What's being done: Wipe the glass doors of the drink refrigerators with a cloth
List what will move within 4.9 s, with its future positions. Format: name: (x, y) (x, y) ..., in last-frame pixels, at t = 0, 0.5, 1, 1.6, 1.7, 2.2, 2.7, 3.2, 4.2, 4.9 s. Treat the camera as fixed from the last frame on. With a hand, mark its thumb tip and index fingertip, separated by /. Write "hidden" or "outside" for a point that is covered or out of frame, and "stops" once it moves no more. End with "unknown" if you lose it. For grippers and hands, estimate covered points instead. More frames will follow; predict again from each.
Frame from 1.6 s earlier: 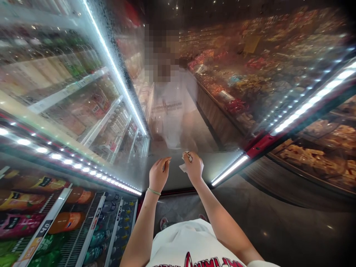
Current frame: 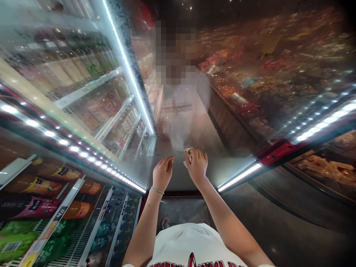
small white cloth: (187, 158) (168, 161) (151, 161) (125, 137) (121, 137) (107, 157) (112, 167) (117, 152) (277, 86) (233, 131)
left hand: (170, 161)/(174, 158) (148, 160)/(151, 155) (130, 165)/(132, 159) (117, 169)/(120, 164) (116, 170)/(120, 165) (100, 179)/(105, 174) (93, 182)/(99, 175) (103, 174)/(107, 168) (164, 159)/(163, 151) (186, 170)/(185, 162)
right hand: (188, 154)/(188, 155) (173, 160)/(164, 159) (160, 159)/(146, 160) (136, 146)/(120, 143) (132, 147)/(116, 144) (117, 160)/(104, 160) (119, 165)/(106, 168) (128, 153)/(112, 152) (257, 107)/(261, 89) (227, 146)/(220, 139)

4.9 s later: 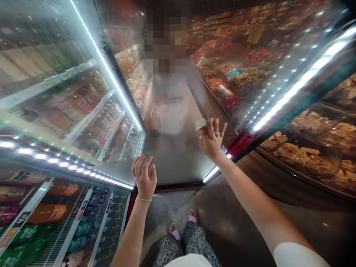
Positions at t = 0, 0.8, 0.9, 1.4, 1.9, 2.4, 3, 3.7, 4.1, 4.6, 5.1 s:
small white cloth: (201, 125) (162, 151) (163, 144) (156, 124) (172, 108) (166, 116) (252, 77) (212, 124) (218, 116) (212, 144) (216, 139)
left hand: (153, 166)/(152, 158) (148, 169)/(147, 163) (148, 167)/(147, 161) (142, 153)/(140, 147) (147, 141)/(145, 133) (150, 136)/(150, 127) (154, 134)/(153, 126) stops
right hand: (197, 140)/(190, 133) (171, 156)/(160, 155) (170, 154)/(158, 152) (165, 139)/(151, 136) (182, 122)/(166, 118) (184, 114)/(167, 107) (228, 98)/(242, 72) (209, 131)/(210, 120) (215, 128)/(215, 118) (215, 146)/(210, 143) unknown

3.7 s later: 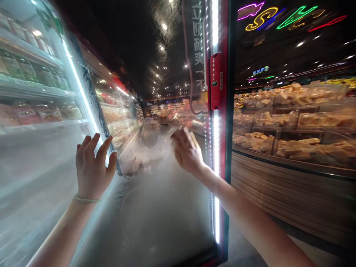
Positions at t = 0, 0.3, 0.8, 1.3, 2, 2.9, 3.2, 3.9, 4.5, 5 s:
small white cloth: (176, 134) (178, 126) (187, 161) (187, 153) (187, 140) (98, 170) (98, 92) (37, 165) outside outside
left hand: (116, 154)/(112, 137) (117, 155)/(112, 137) (116, 154)/(112, 137) (116, 154)/(113, 137) (101, 161)/(98, 145) (78, 172)/(72, 156) (63, 175)/(55, 158) (40, 184)/(33, 167) (22, 213)/(9, 197) (27, 220)/(16, 202)
right hand: (177, 144)/(172, 129) (183, 141)/(176, 127) (192, 165)/(182, 158) unknown

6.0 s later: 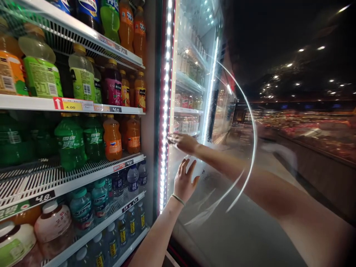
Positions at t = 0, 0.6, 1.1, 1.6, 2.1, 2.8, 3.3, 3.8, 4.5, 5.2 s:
small white cloth: (171, 139) (190, 152) (210, 167) (237, 189) (278, 199) outside outside outside outside (302, 264)
left hand: (197, 175)/(195, 162) (192, 184)/(192, 174) (203, 188)/(202, 176) (219, 194)/(218, 181) (250, 214)/(252, 198) (300, 246)/(320, 230) (332, 265)/outside outside (293, 245)/(327, 243) (269, 240)/(284, 229)

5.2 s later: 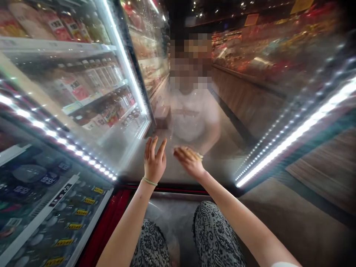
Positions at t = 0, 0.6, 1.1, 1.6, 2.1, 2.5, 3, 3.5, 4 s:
small white cloth: (184, 151) (155, 164) (144, 166) (136, 168) (123, 165) (70, 123) (61, 130) (142, 181) (114, 136)
left hand: (163, 152)/(166, 140) (136, 156)/(136, 144) (119, 162)/(117, 150) (110, 169)/(107, 157) (105, 173)/(101, 162) (89, 182)/(84, 171) (82, 194)/(76, 183) (101, 199)/(98, 188) (112, 178)/(110, 166)
right hand: (188, 157)/(177, 153) (162, 164)/(152, 165) (147, 165)/(139, 168) (138, 167)/(131, 171) (123, 164)/(117, 167) (85, 135)/(71, 131) (76, 140)/(58, 138) (146, 183)/(140, 187) (125, 144)/(113, 140)

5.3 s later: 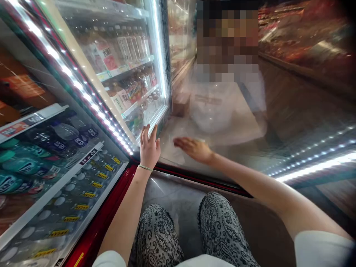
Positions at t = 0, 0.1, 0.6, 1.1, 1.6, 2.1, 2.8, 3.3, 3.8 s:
small white cloth: (178, 142) (186, 163) (248, 87) (217, 177) (254, 152) (237, 178) (237, 186) (214, 178) (192, 173)
left hand: (158, 138)/(157, 127) (161, 139)/(160, 128) (189, 134)/(189, 121) (201, 161)/(214, 158) (211, 161)/(225, 158) (210, 161)/(223, 157) (200, 162)/(215, 159) (180, 165)/(192, 162) (171, 165)/(181, 160)
right hand: (187, 146)/(176, 143) (192, 164)/(182, 164) (242, 115)/(231, 104) (223, 180)/(213, 179) (253, 158)/(247, 154) (234, 182)/(234, 177) (239, 190)/(242, 182) (221, 177)/(221, 174) (191, 174)/(187, 171)

